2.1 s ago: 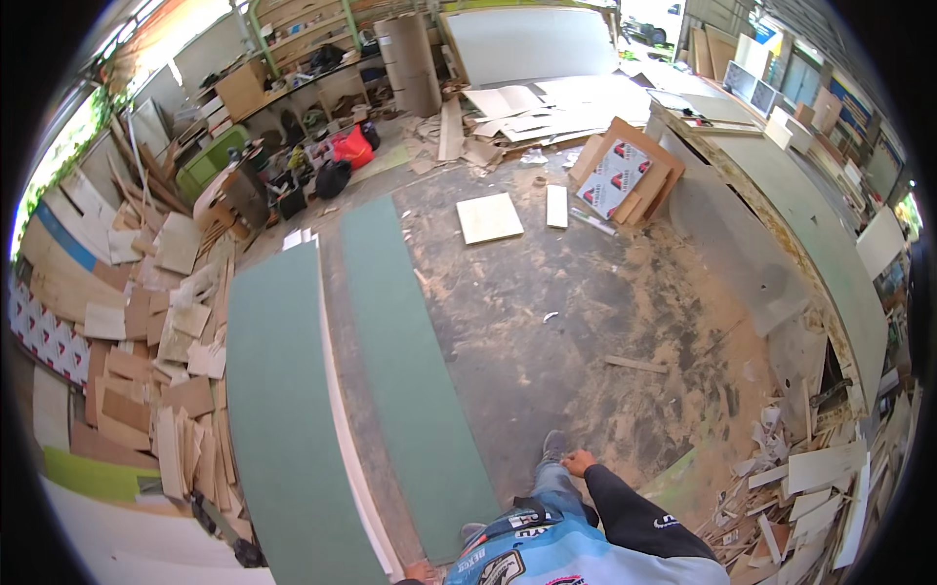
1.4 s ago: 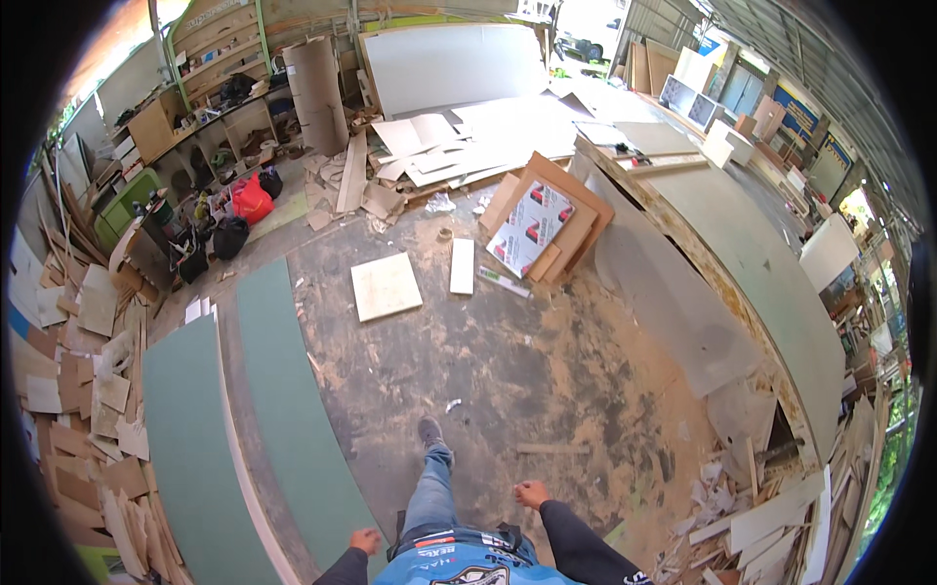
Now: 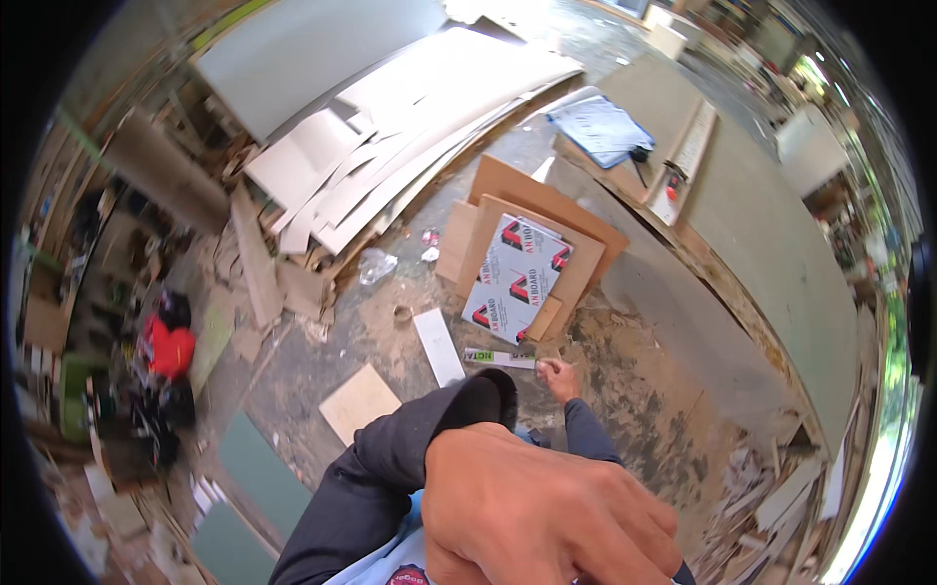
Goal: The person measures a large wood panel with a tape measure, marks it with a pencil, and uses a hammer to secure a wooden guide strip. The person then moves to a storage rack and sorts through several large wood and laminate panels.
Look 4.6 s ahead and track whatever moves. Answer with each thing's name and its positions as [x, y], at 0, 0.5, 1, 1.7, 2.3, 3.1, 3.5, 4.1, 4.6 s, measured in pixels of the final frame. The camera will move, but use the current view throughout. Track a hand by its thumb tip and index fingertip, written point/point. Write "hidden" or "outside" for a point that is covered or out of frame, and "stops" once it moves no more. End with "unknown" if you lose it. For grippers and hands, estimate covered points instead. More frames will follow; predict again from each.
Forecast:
claw hammer with red and black handle: [672, 178] [672, 178] [672, 178] [658, 181] [723, 265] [705, 271] [706, 272] [712, 268] [745, 189]
black and yellow tape measure: [638, 154] [638, 154] [638, 154] [638, 154] [638, 154] [595, 131] [620, 132] [590, 134] [608, 130]
left hand: outside [716, 327]/[694, 336] [654, 218]/[654, 221] [654, 199]/[645, 194] [685, 227]/[674, 232] [585, 145]/[590, 126] [615, 143]/[611, 128] [602, 165]/[593, 130] [672, 199]/[651, 187]
right hand: [543, 366]/[540, 365] [558, 455]/[554, 461] [636, 429]/[631, 430] [691, 291]/[685, 290] [702, 268]/[696, 271] [681, 278]/[678, 281] [681, 279]/[678, 276] [689, 276]/[687, 273] [719, 193]/[711, 187]

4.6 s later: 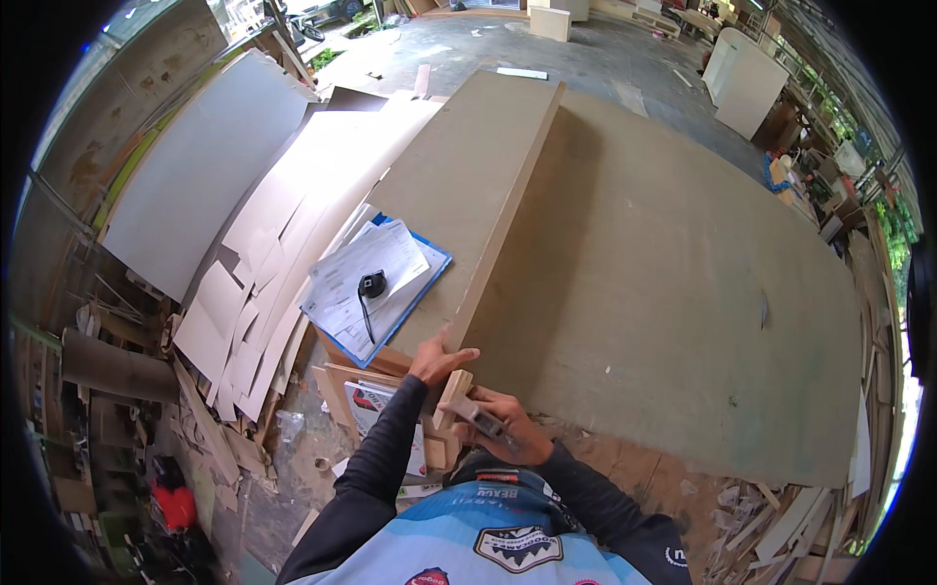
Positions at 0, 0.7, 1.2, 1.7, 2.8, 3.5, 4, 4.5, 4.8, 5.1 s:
claw hammer with red and black handle: [490, 427] [576, 390] [537, 384] [533, 371] [536, 358] [538, 416] [539, 392] [506, 390] stops
T-shaped wooden guide strip: [508, 219] [532, 272] [536, 265] [535, 250] [535, 257] [521, 262] [516, 271] [522, 271] [518, 267] [513, 268]
left hand: [476, 354]/[458, 330] [507, 415]/[502, 389] [527, 397]/[514, 359] [521, 391]/[513, 346] [513, 395]/[511, 345] [499, 366]/[500, 356] [489, 354]/[493, 364] [487, 351]/[484, 371] [482, 349]/[479, 366] [479, 350]/[480, 357]
right hand: [457, 426]/[450, 411] [571, 376]/[568, 384] [541, 371]/[538, 381] [544, 357]/[539, 367] [545, 347]/[537, 356] [548, 411]/[535, 421] [545, 384]/[535, 393] [516, 378]/[509, 387] [505, 383]/[496, 395] [497, 382]/[489, 391]

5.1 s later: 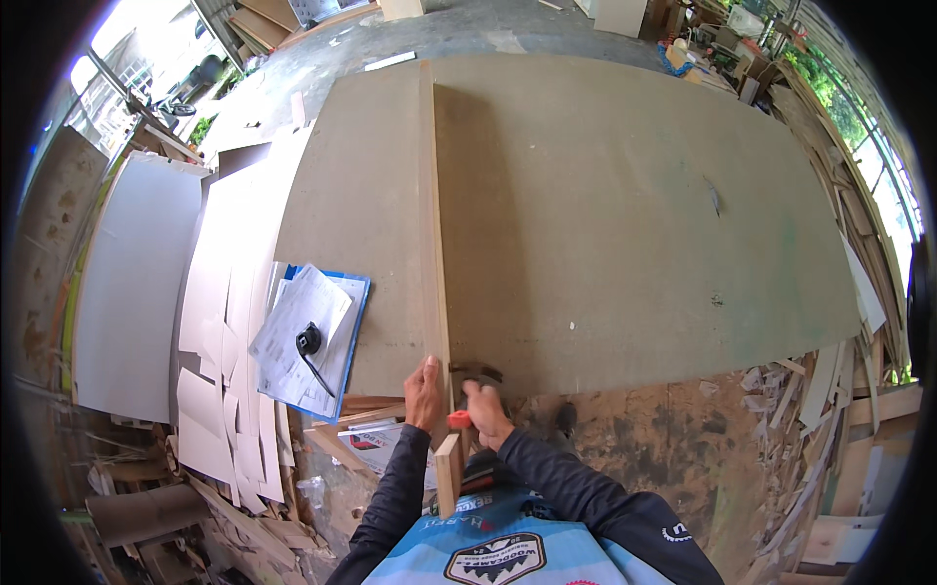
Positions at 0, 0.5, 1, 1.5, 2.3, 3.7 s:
claw hammer with red and black handle: [468, 395] [489, 332] [470, 290] [456, 304] [524, 261] [463, 245]
T-shaped wooden guide strip: [433, 263] [421, 267] [434, 283] [442, 283] [455, 302] [410, 295]
left hand: [432, 361]/[438, 365] [429, 422]/[415, 382] [435, 482]/[419, 438] [435, 481]/[419, 439] [428, 547]/[417, 511] [411, 544]/[397, 508]
right hand: [466, 383]/[463, 393] [495, 317]/[487, 329] [475, 277]/[470, 292] [469, 286]/[470, 301] [532, 248]/[521, 256] [461, 240]/[463, 254]

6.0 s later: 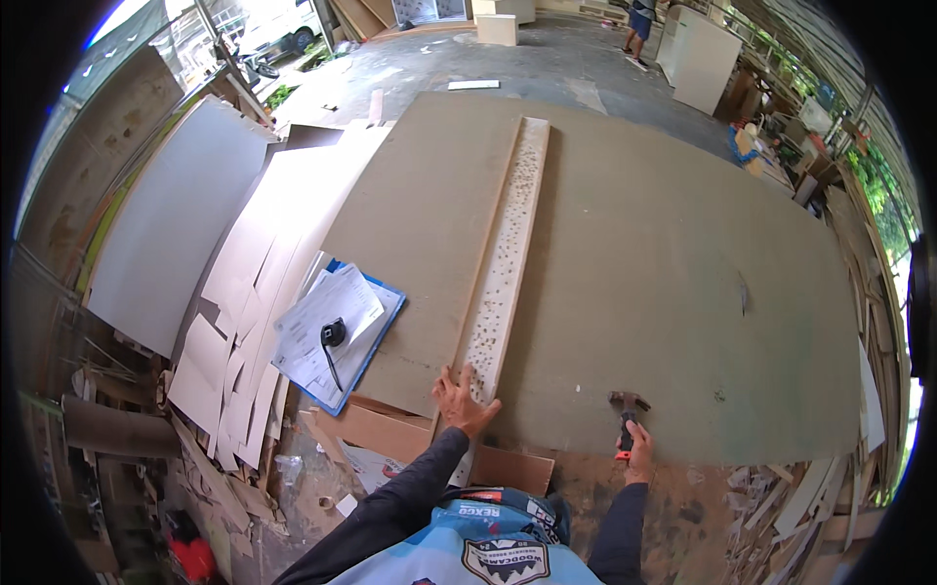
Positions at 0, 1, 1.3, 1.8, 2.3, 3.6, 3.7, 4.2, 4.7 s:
black and yellow tape measure: [332, 333] [330, 329] [328, 311] [708, 435] [720, 419] [776, 305] [773, 307] [768, 309] [766, 309]
T-shaped wooden guide strip: [505, 256] [510, 270] [510, 270] [510, 270] [510, 270] [510, 270] [510, 270] [519, 213] [503, 236]
left hand: [494, 402]/[467, 364] [333, 341]/[325, 321] [335, 310]/[314, 300] [673, 440]/[665, 414] [684, 421]/[681, 403] [496, 252]/[502, 243] [491, 250]/[497, 241] [469, 358]/[425, 329] [455, 418]/[405, 396]
right hand: [630, 420]/[624, 427] [621, 422]/[634, 419] [645, 426]/[663, 417] [656, 443]/[674, 406] [678, 431]/[685, 397] [754, 320]/[753, 315] [752, 319]/[751, 315] stops

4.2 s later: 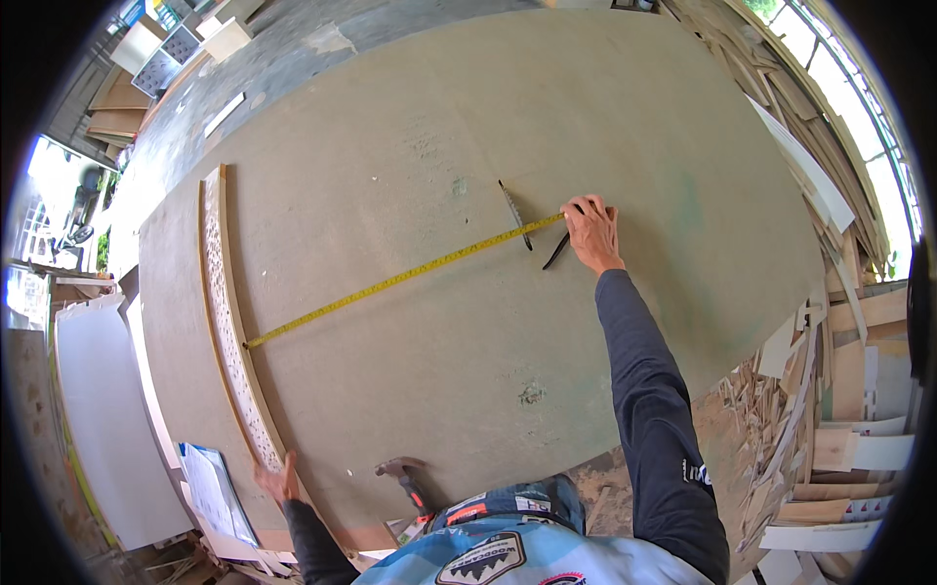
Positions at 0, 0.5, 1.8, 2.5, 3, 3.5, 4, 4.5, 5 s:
T-shaped wooden guide strip: [227, 322] [239, 342] [271, 331] stops
left hand: [292, 457]/[251, 457] [320, 503]/[282, 505] [353, 496]/[307, 500] stops

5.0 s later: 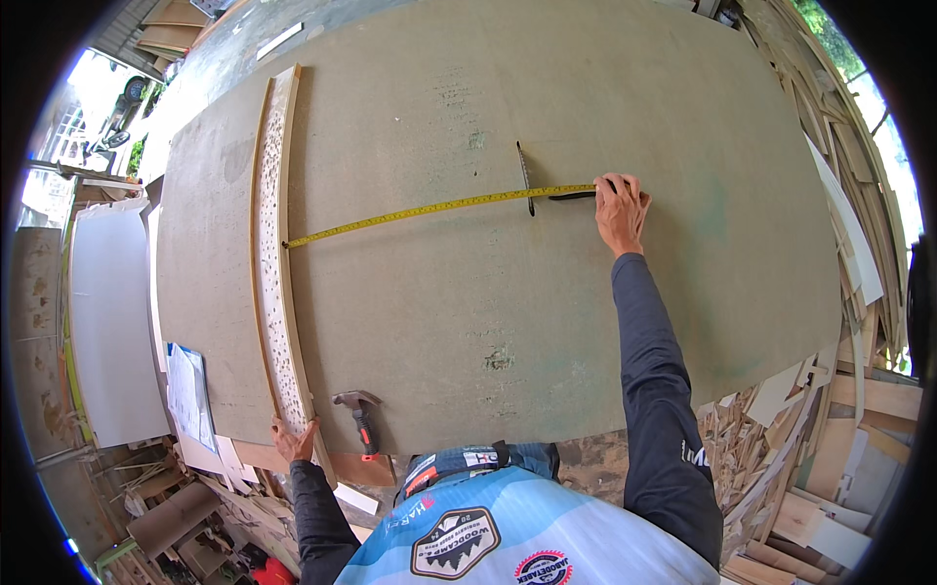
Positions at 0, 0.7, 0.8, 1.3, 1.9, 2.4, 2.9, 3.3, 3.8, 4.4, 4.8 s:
claw hammer with red and black handle: [360, 418] [360, 418] [360, 418] [360, 418] [360, 418] [360, 418] [360, 418] [360, 418] [388, 411] [294, 421] [303, 425]
black and yellow tape measure: [612, 189] [612, 190] [611, 190] [612, 190] [616, 189] [590, 284] [281, 410] [265, 413] [253, 420] stops
T-shaped wooden guide strip: [271, 252] [271, 248] [270, 249] [269, 251] [274, 249] [272, 290] [276, 311] [277, 274] [278, 293] stops
left hand: [314, 423]/[272, 417] [314, 420]/[272, 416] [315, 422]/[271, 417] [317, 421]/[272, 417] [321, 413]/[275, 410] [326, 405]/[284, 405] [350, 397]/[305, 396] [362, 390]/[311, 385] [300, 339]/[282, 330] [308, 315]/[275, 292] unknown
right hand: [601, 190]/[600, 184] [602, 193]/[601, 185] [601, 193]/[601, 184] [603, 193]/[601, 183] [604, 190]/[603, 183] [581, 281]/[584, 275] [291, 412]/[277, 394] [274, 423]/[264, 416] [391, 430]/[407, 410] [303, 439]/[311, 421] [317, 437]/[316, 421]

